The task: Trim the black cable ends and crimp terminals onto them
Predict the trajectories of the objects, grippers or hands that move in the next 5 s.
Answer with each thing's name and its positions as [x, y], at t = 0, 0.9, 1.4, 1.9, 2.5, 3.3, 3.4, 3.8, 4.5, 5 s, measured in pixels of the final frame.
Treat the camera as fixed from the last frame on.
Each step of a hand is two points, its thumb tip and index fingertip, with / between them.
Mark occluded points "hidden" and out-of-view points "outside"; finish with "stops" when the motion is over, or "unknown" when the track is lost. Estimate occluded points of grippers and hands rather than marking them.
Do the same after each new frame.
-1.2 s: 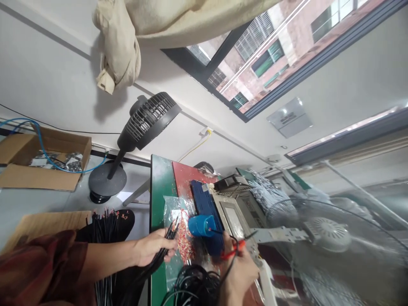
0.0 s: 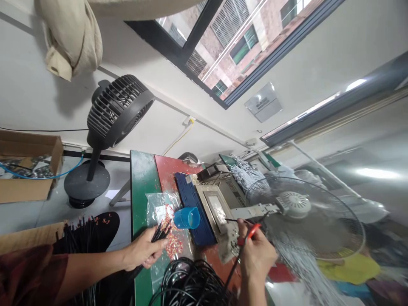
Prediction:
red-handled scissors: [252, 230] [243, 220] [243, 219] [242, 220] [241, 219] [240, 219] [240, 219] [248, 223] [204, 233] [171, 265]
black cable: [237, 261] [233, 253] [233, 251] [231, 251] [230, 251] [229, 249] [229, 250] [236, 251] [192, 249] [160, 264]
left hand: [170, 239]/[164, 239] [169, 232]/[163, 239] [168, 233]/[163, 240] [169, 232]/[163, 239] [169, 232]/[164, 239] [168, 233]/[164, 239] [168, 232]/[164, 239] [168, 232]/[164, 238] [169, 243]/[157, 248] [175, 243]/[172, 247]
right hand: [240, 220]/[238, 227] [235, 215]/[237, 221] [235, 215]/[237, 219] [235, 215]/[236, 217] [234, 214]/[236, 217] [233, 215]/[235, 217] [232, 216]/[234, 217] [236, 215]/[235, 223] [198, 225]/[198, 229] [169, 273]/[166, 267]

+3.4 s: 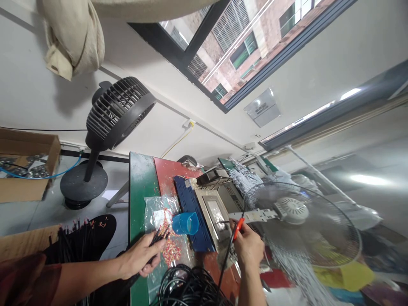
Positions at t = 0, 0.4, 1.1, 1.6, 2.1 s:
red-handled scissors: [239, 225] [248, 230] [203, 240] [169, 274] [163, 269]
bundle of black cables: [156, 240] [156, 240] [150, 243] [151, 246] [136, 237]
black cable: [228, 257] [235, 259] [191, 256] [157, 273] hidden
left hand: [167, 238]/[162, 245] [166, 238]/[162, 244] [167, 251]/[155, 255] [174, 251]/[171, 255] [157, 243]/[155, 237]
right hand: [232, 222]/[233, 223] [236, 221]/[234, 229] [197, 231]/[196, 235] [166, 283]/[163, 275] [159, 272]/[146, 275]

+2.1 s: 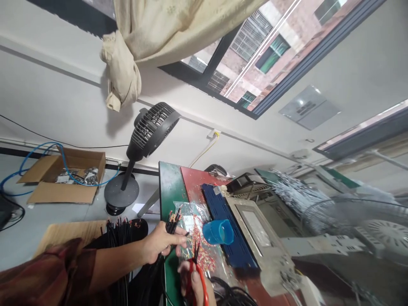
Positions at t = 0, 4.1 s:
red-handled scissors: [196, 268] outside
bundle of black cables: [170, 230] [172, 245]
left hand: [189, 238]/[187, 236] [190, 252]/[185, 255]
right hand: [193, 269]/[180, 272] [224, 273]/[220, 267]

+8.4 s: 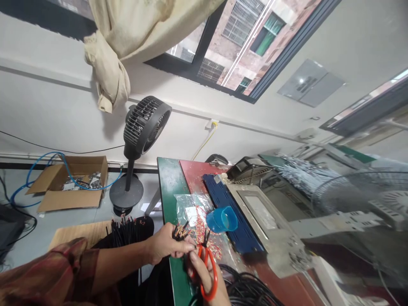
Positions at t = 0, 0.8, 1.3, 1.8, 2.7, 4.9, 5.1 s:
red-handled scissors: [207, 259] [204, 261] [204, 260] [206, 258] [207, 258] hidden [196, 262]
bundle of black cables: [178, 235] [179, 242] [178, 240] [179, 239] [177, 237] [172, 230] [172, 231]
black cable: [194, 252] [195, 255] [195, 254] [196, 252] [194, 250] [185, 246] [184, 248]
left hand: [196, 248]/[194, 251] [195, 253]/[187, 262] [194, 249]/[189, 259] [196, 249]/[189, 261] [194, 242]/[189, 258] [188, 233]/[186, 237] [188, 233]/[184, 237]
right hand: [193, 250]/[190, 258] [201, 252]/[193, 265] [200, 249]/[193, 265] [202, 247]/[191, 266] [198, 247]/[190, 261] unknown

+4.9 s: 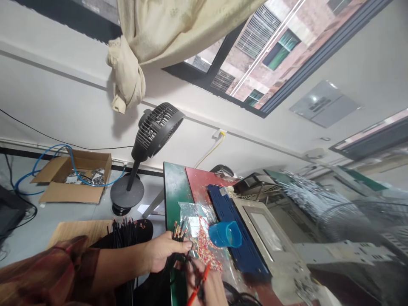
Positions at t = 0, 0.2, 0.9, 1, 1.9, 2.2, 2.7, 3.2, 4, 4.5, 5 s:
red-handled scissors: hidden [198, 276] [269, 269] [260, 262] [293, 265] [330, 265] [303, 250] [302, 249] [300, 249] [306, 249] [306, 251]
bundle of black cables: [177, 239] [177, 240] [186, 246] [187, 247] [190, 248] stops
black cable: [189, 258] [188, 259] [249, 286] [241, 278] [274, 287] [302, 298] [283, 284] stops
left hand: [195, 245]/[190, 248] [194, 245]/[188, 247] [201, 255]/[194, 253] [202, 252]/[196, 254] [208, 250]/[197, 257] stops

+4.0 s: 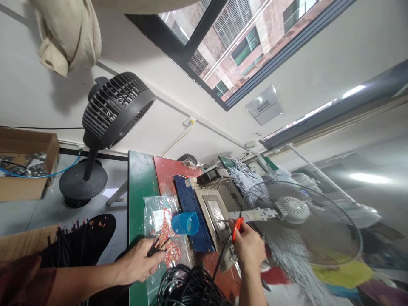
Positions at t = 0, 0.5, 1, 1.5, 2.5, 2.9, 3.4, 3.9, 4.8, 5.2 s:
red-handled scissors: [237, 227] [241, 227] [241, 228] [241, 228] [231, 248] [201, 241] hidden hidden hidden [163, 273]
bundle of black cables: [153, 249] [153, 249] [153, 249] [153, 249] [152, 249] [152, 248] [146, 250] [141, 259] [141, 239] [144, 236]
black cable: [221, 256] [223, 255] [222, 254] [221, 253] [207, 257] [184, 247] hidden hidden hidden hidden
left hand: [167, 250]/[159, 257] [168, 252]/[159, 258] [167, 251]/[159, 257] [168, 251]/[159, 257] [166, 252]/[159, 258] [164, 250]/[157, 256] [163, 258]/[157, 255] [161, 268]/[152, 270] [162, 245]/[157, 244] [162, 246]/[157, 244]
right hand: [231, 220]/[233, 224] [234, 220]/[236, 225] [235, 219]/[236, 226] [234, 220]/[237, 226] [222, 232]/[221, 234] [198, 233]/[198, 241] unknown

